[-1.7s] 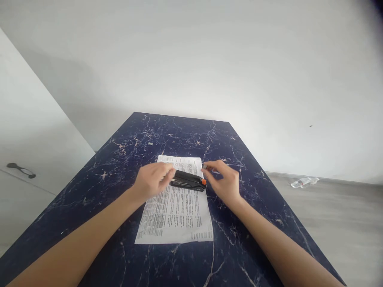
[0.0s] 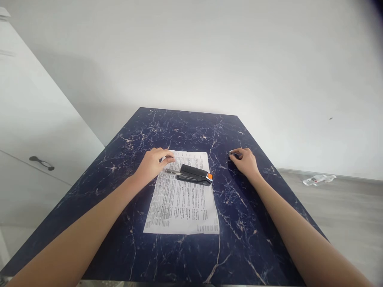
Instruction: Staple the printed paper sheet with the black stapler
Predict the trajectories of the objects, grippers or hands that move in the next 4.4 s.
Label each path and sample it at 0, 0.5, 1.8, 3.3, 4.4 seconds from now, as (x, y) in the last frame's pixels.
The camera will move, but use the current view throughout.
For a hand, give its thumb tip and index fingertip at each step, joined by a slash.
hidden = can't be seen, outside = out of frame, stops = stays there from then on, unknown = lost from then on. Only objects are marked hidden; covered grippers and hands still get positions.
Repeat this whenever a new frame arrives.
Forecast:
black stapler with orange button: (195, 175) (195, 175) (195, 175) (193, 174) (221, 157)
small strip of staples: (170, 156) (173, 168) (174, 169) hidden hidden
left hand: (175, 159)/(173, 159) (181, 174)/(177, 171) (177, 177)/(180, 171) (180, 172)/(180, 173) (175, 162)/(174, 156)
right hand: (231, 156)/(231, 154) (232, 156)/(231, 154) (232, 156)/(231, 154) (193, 178)/(191, 171) (221, 157)/(220, 153)

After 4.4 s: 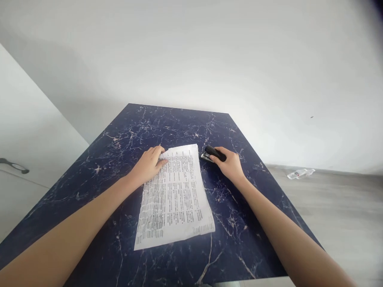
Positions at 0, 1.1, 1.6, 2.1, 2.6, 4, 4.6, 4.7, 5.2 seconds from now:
black stapler with orange button: (213, 155) (198, 164) (210, 163) (215, 156) (171, 182) (186, 190) (186, 190) (186, 190) (191, 185)
printed paper sheet: (175, 195) (174, 194) (174, 196) (173, 197) (177, 201) (148, 197) (172, 205) (186, 205) (177, 200)
left hand: (166, 161)/(165, 154) (164, 159)/(164, 152) (164, 159)/(163, 153) (164, 159)/(165, 153) (157, 152)/(161, 145) (117, 139)/(128, 135) (147, 155)/(160, 156) (157, 159)/(169, 162) (168, 197)/(181, 168)
right hand: (213, 155)/(212, 150) (201, 160)/(195, 154) (193, 165)/(195, 161) (215, 159)/(222, 160) (183, 184)/(176, 173) (134, 157)/(143, 141) (166, 171)/(153, 165) (173, 171)/(162, 166) (192, 193)/(188, 177)

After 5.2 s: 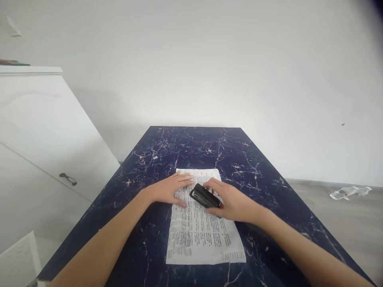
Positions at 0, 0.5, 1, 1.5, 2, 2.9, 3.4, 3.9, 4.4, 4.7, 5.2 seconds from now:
black stapler with orange button: (205, 197) (199, 188) (201, 187) (200, 180) (211, 182) (208, 188) stops
small strip of staples: (155, 158) (155, 158) (155, 158) (155, 158) (155, 158) (155, 158) (166, 164) (177, 172) (187, 180) stops
small strip of staples: hidden hidden hidden hidden hidden (210, 183) (236, 169) stops
left hand: (186, 209)/(196, 183) (184, 201)/(193, 179) (187, 200)/(194, 176) (185, 170)/(191, 172) (176, 165)/(179, 161) (196, 186)/(196, 182) (156, 164)/(160, 163) (181, 173)/(183, 173) (191, 185)/(192, 182) (191, 184)/(192, 181) (188, 184)/(190, 182)
right hand: (208, 207)/(204, 192) (211, 185)/(202, 178) (215, 185)/(204, 177) (213, 193)/(199, 187) (213, 186)/(212, 180) (217, 188)/(209, 187) (238, 170)/(240, 171) (241, 168)/(240, 169) stops

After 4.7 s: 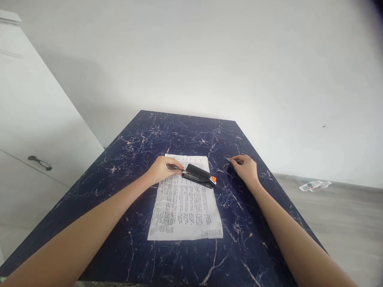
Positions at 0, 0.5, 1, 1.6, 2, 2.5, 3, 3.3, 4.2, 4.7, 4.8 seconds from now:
black stapler with orange button: (199, 175) (199, 175) (201, 177) (199, 180) (203, 173) (221, 171) (212, 187) (217, 181) (226, 168) (201, 187) (217, 191)
printed paper sheet: (186, 199) (186, 199) (186, 199) (186, 199) (186, 199) (188, 202) (186, 202) (186, 204) (186, 205) (194, 211) (207, 215)
left hand: (182, 173)/(183, 170) (179, 173)/(182, 171) (176, 173)/(179, 173) (189, 176)/(192, 177) (185, 169)/(185, 158) (179, 168)/(185, 164) (177, 166)/(181, 164) (177, 166)/(182, 163) (177, 167)/(180, 168) (178, 165)/(180, 168) (178, 164)/(180, 167)
right hand: (232, 160)/(231, 161) (233, 160)/(232, 161) (199, 177)/(196, 173) (196, 182)/(194, 176) (200, 175)/(200, 168) (216, 174)/(214, 168) (208, 188)/(201, 180) (195, 184)/(191, 179) (226, 173)/(227, 173) (205, 192)/(194, 181) (219, 196)/(208, 182)

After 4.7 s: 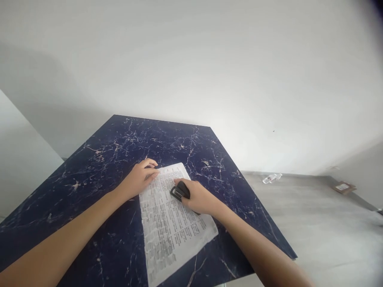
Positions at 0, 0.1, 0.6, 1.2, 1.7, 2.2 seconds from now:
black stapler with orange button: (182, 192) (197, 195) (228, 206) (167, 188) (131, 191) (124, 184)
printed paper sheet: (174, 219) (187, 221) (213, 216) (147, 204) (110, 211) (112, 210)
left hand: (157, 173)/(160, 176) (157, 172)/(160, 175) (156, 172)/(159, 174) (126, 154)/(131, 153) (103, 148)/(109, 149) (111, 151)/(116, 153)
right hand: (185, 198)/(174, 188) (198, 200)/(188, 187) (217, 171)/(213, 169) (143, 165)/(151, 152) (116, 166)/(114, 168) (130, 196)/(120, 179)

